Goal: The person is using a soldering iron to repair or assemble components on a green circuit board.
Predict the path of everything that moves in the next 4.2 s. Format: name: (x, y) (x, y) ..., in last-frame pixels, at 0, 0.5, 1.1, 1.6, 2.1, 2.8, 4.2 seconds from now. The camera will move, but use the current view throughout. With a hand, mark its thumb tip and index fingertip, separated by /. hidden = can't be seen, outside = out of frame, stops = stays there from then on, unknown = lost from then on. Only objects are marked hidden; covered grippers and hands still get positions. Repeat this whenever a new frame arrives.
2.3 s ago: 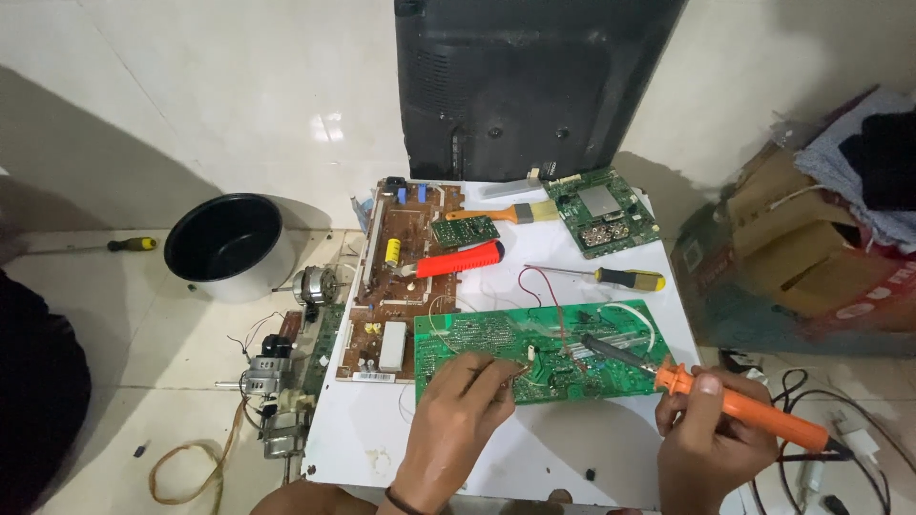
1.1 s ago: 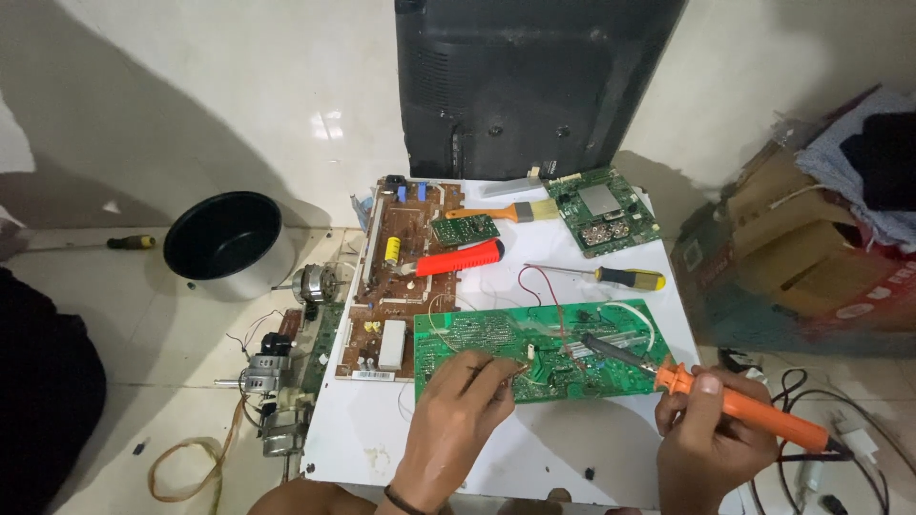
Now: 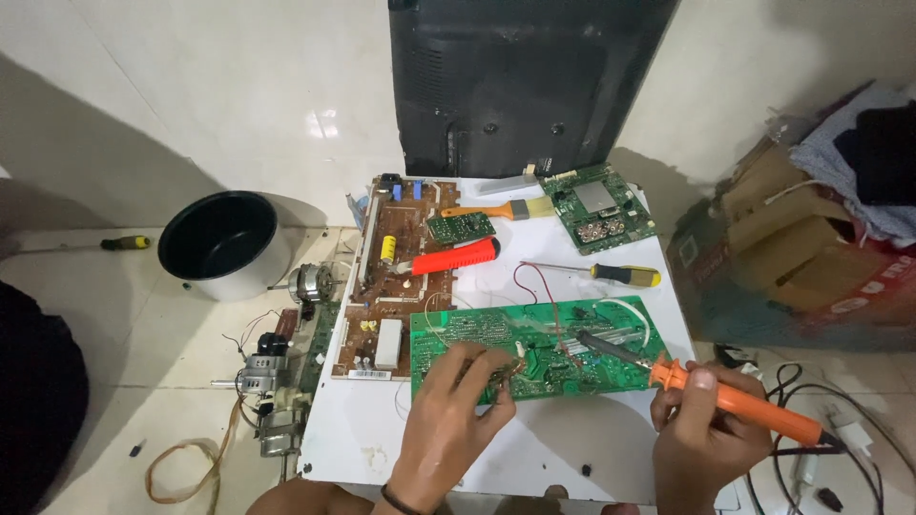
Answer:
left hand: (498, 381)/(509, 360) (500, 385)/(508, 357) (472, 388)/(468, 354) (453, 403)/(458, 397) (470, 399)/(476, 394) (505, 397)/(503, 391) (493, 394)/(490, 376)

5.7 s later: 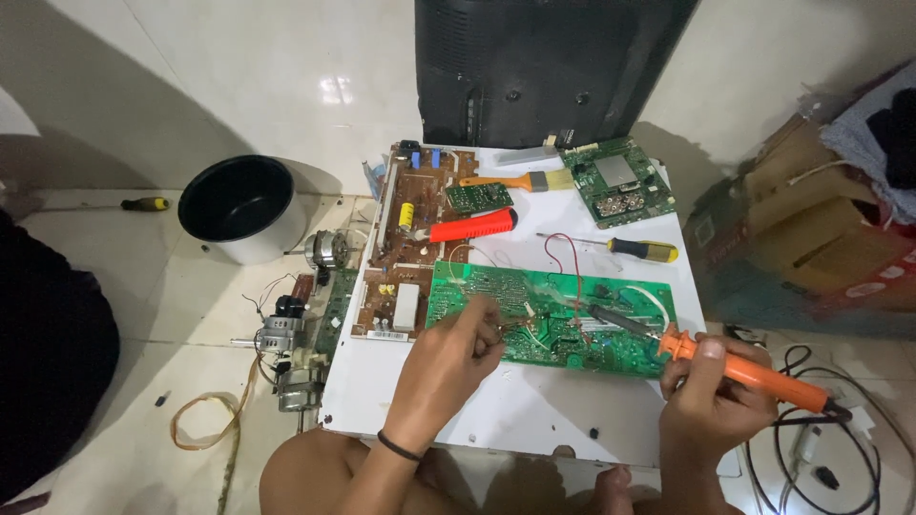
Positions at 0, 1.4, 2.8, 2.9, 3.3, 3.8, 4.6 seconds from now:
orange-handled soldering iron: (708, 358) (704, 358) (700, 353) (700, 353) (701, 354) (720, 339) (615, 451)
thin solder wire: hidden hidden hidden hidden (435, 358) (472, 377) (562, 453)
left hand: (490, 348)/(495, 322) (494, 351)/(489, 324) (413, 358)/(404, 359) (415, 357)/(407, 352) (413, 365)/(414, 359) (447, 357)/(449, 353) (546, 442)/(544, 449)
right hand: (707, 341)/(699, 353) (707, 341)/(699, 353) (702, 336)/(693, 350) (703, 336)/(695, 351) (702, 337)/(692, 353) (713, 345)/(725, 340) (578, 491)/(597, 484)

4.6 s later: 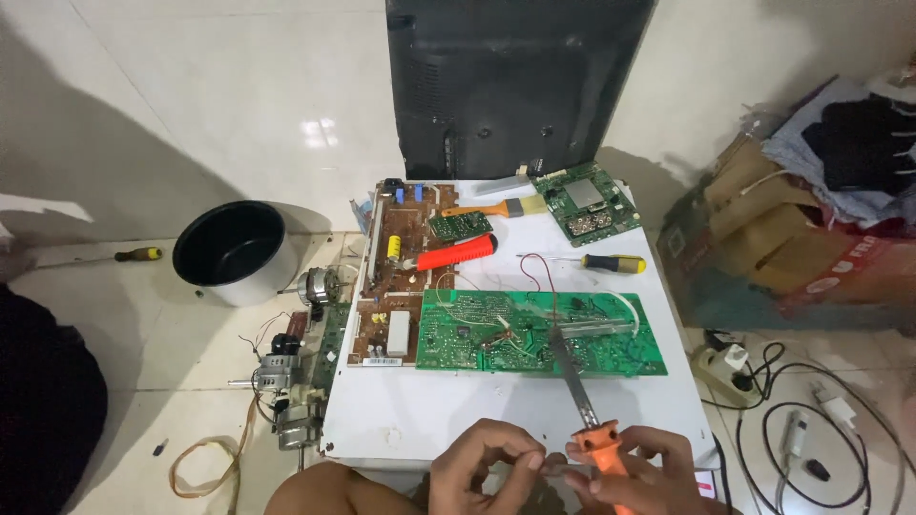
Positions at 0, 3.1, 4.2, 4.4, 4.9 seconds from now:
orange-handled soldering iron: (603, 455) hidden (630, 419) stops
thin solder wire: (552, 459) (477, 380) (477, 369) stops
left hand: (536, 449)/(534, 455) (465, 380)/(454, 386) (462, 370)/(455, 373) stops

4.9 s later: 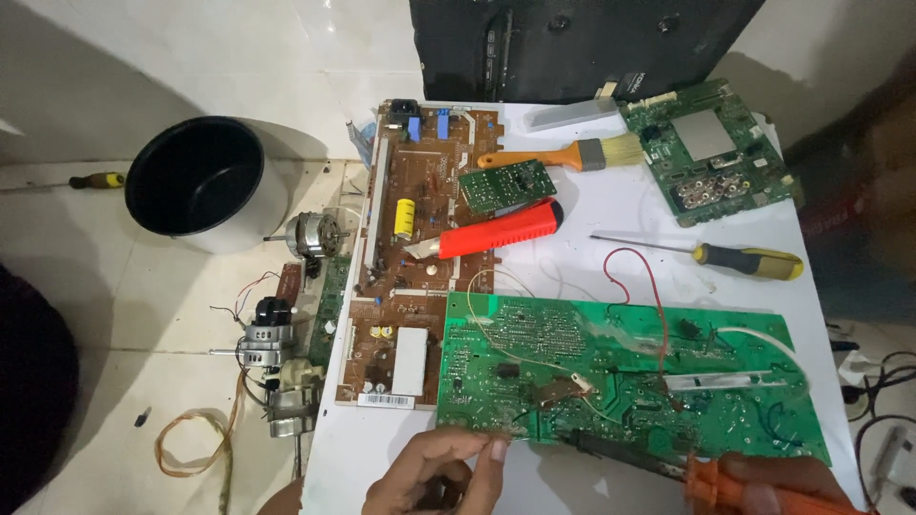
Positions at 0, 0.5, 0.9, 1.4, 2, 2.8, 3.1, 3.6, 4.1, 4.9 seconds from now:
right hand: (724, 459)/(697, 439) (724, 457)/(697, 446) (724, 455)/(700, 446) (727, 455)/(700, 449) (727, 456)/(695, 455) (725, 454)/(712, 432) (734, 454)/(706, 456) (735, 461)/(715, 456) (743, 455)/(733, 453) (739, 464)/(716, 451)

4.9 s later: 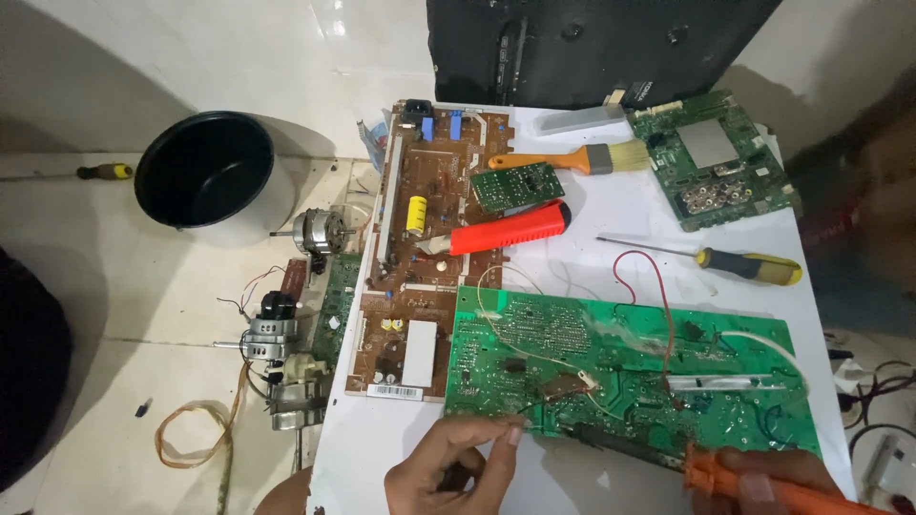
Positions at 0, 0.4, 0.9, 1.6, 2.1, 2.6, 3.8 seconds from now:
small brown board with wires and white connector: (564, 385) (564, 385) (564, 385) (564, 385) (564, 385) (570, 385) (583, 375)
thin solder wire: (537, 428) (537, 428) (536, 431) (518, 464) (465, 440) hidden hidden
left hand: (508, 425)/(510, 433) (509, 428)/(511, 436) (509, 426)/(509, 433) (490, 460)/(487, 460) (440, 451)/(443, 446) (554, 412)/(574, 401) (566, 406)/(568, 396)
right hand: (735, 464)/(713, 452) (731, 451)/(720, 439) (734, 470)/(719, 455) (760, 457)/(748, 457) (754, 451)/(731, 456) (757, 459)/(747, 464) (765, 460)/(741, 456)

